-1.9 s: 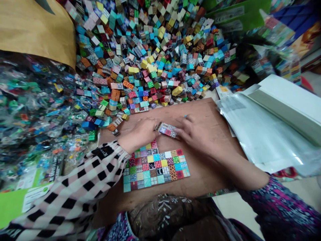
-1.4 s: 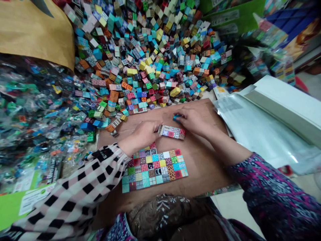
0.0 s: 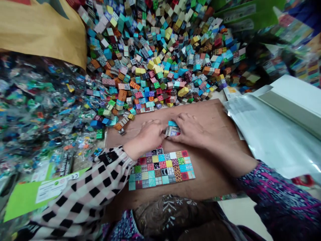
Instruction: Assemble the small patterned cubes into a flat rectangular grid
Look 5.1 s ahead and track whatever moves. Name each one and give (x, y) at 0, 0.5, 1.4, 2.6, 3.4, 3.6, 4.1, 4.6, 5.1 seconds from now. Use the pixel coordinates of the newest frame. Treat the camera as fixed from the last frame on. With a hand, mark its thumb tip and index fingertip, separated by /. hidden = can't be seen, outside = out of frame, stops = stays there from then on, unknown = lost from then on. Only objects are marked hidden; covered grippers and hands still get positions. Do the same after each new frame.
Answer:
red, purple and white patterned cube block: (174, 132) (174, 133) (179, 137) (180, 137) (174, 145) (174, 146) (178, 144) stops
small turquoise cube piece: (172, 124) (172, 125) hidden (174, 129) (166, 137) stops
orange and brown patterned cube strip: (122, 123) (125, 120) (159, 121) (184, 128) (176, 135) (176, 136) (180, 135) hidden hidden
left hand: (164, 134)/(169, 131) (122, 124)/(120, 120) (156, 125)/(160, 116) (171, 143)/(177, 129) (160, 169)/(153, 138) (160, 168)/(153, 137) (168, 171)/(165, 140) (184, 166)/(180, 140) (184, 168)/(180, 140)
right hand: (168, 137)/(172, 124) (171, 137)/(174, 128) (161, 128)/(152, 113) (181, 141)/(180, 130) (178, 147)/(174, 135) (177, 148)/(173, 136) (185, 155)/(183, 128) (187, 149)/(178, 131) (190, 148)/(182, 132)

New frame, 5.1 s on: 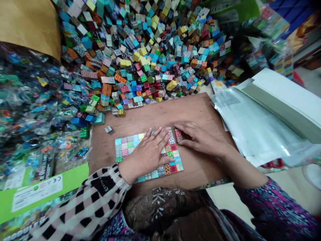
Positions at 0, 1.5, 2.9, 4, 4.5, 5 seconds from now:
left hand: (173, 161)/(170, 135) (142, 166)/(134, 143) (118, 158)/(116, 142) (117, 159)/(115, 143) (117, 159)/(115, 143) (119, 159)/(118, 143)
right hand: (178, 142)/(171, 126) (148, 171)/(147, 143) (183, 157)/(177, 157) (177, 139)/(172, 139) (176, 133)/(170, 132) (144, 182)/(140, 148)

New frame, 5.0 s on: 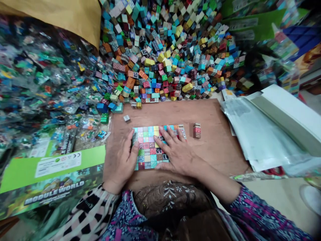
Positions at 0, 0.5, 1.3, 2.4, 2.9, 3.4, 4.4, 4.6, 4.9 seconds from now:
light turquoise cube cluster: (116, 106) (116, 106) (116, 106) (116, 106) (116, 106) (116, 106) (114, 108) (115, 108) (128, 113)
dark blue cube cluster: (102, 107) (102, 107) (102, 107) (102, 107) (102, 107) (102, 107) (100, 108) (103, 108) (121, 108)
left hand: (137, 143)/(134, 130) (141, 144)/(138, 131) (141, 143)/(135, 127) (147, 147)/(141, 132) (146, 148)/(145, 133) (105, 119)/(97, 115) (105, 113)/(105, 117) (106, 114)/(107, 117) (118, 116)/(121, 116)
right hand: (154, 169)/(153, 138) (155, 165)/(153, 139) (160, 148)/(160, 128) (162, 150)/(162, 132) (161, 166)/(154, 142) (135, 123)/(129, 113) (115, 113)/(118, 108) (117, 114)/(119, 109) (130, 118)/(128, 111)

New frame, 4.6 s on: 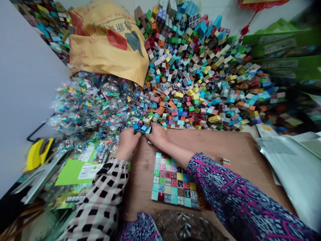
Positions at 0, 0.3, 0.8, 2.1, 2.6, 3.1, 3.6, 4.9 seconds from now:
light turquoise cube cluster: (146, 129) (157, 135) (175, 140) (176, 141) (176, 141) (176, 139) (178, 140) (179, 140)
dark blue cube cluster: (137, 127) (152, 130) (171, 134) (195, 138) (191, 140) (184, 144) (185, 144) (186, 141)
left hand: (138, 132)/(138, 134) (148, 136)/(150, 136) unknown
right hand: (147, 134)/(149, 129) (157, 140)/(157, 133) (174, 145)/(173, 137) (195, 143)/(191, 133) (189, 141)/(186, 137) (187, 142)/(181, 139) (183, 139)/(184, 138) (202, 139)/(200, 138)

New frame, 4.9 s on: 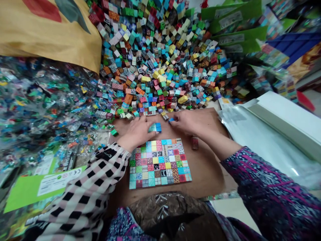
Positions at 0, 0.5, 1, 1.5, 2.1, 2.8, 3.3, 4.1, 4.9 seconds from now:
short red and brown cube stack: (195, 143) (195, 143) (195, 143) (195, 143) (195, 143) (195, 139) (195, 164) (196, 145) hidden
yellow and grey cube pair: (165, 116) (165, 118) (164, 123) stops
small blue cube piece: (171, 120) hidden hidden hidden (203, 153) (203, 147) (200, 166) (202, 146) (167, 122)
left hand: (156, 132)/(155, 123) (154, 130)/(154, 121) (155, 129)/(157, 119) (159, 128)/(159, 118) (158, 126)/(157, 115) (168, 142)/(169, 134) (190, 163)/(189, 160) (162, 164)/(167, 158) (138, 126)/(138, 123)
right hand: (173, 122)/(172, 122) (166, 124)/(158, 117) (165, 129)/(156, 120) (168, 130)/(160, 123) (203, 152)/(202, 152) (198, 146)/(198, 144) (196, 169)/(190, 163) (195, 146)/(193, 145) (166, 120)/(163, 121)

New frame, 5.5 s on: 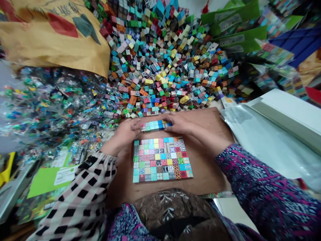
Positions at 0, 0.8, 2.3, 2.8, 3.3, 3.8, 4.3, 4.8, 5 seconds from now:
dark blue cube cluster: (160, 124) (160, 126) hidden (154, 122) stops
grey and white cube: hidden hidden hidden (128, 135) (128, 138) (127, 141) stops
green patterned cube: hidden hidden (125, 127) (123, 144) (125, 142) (121, 143) stops
green cube: hidden hidden hidden (119, 132) (119, 132) (119, 132) (119, 132) (119, 128) (161, 113)
left hand: (139, 131)/(145, 124) (142, 135)/(143, 125) (125, 130)/(126, 126) (125, 147)/(125, 137) (124, 145)/(126, 135) (120, 145)/(122, 139) (122, 144)/(124, 138) (126, 145)/(124, 139) (125, 145)/(125, 138)
right hand: (165, 129)/(160, 121) (157, 134)/(155, 127) (134, 121)/(132, 119) (130, 139)/(127, 139) (132, 139)/(134, 137) (131, 138)/(130, 138) (129, 143)/(124, 141) (122, 134)/(121, 132) (162, 117)/(160, 116)

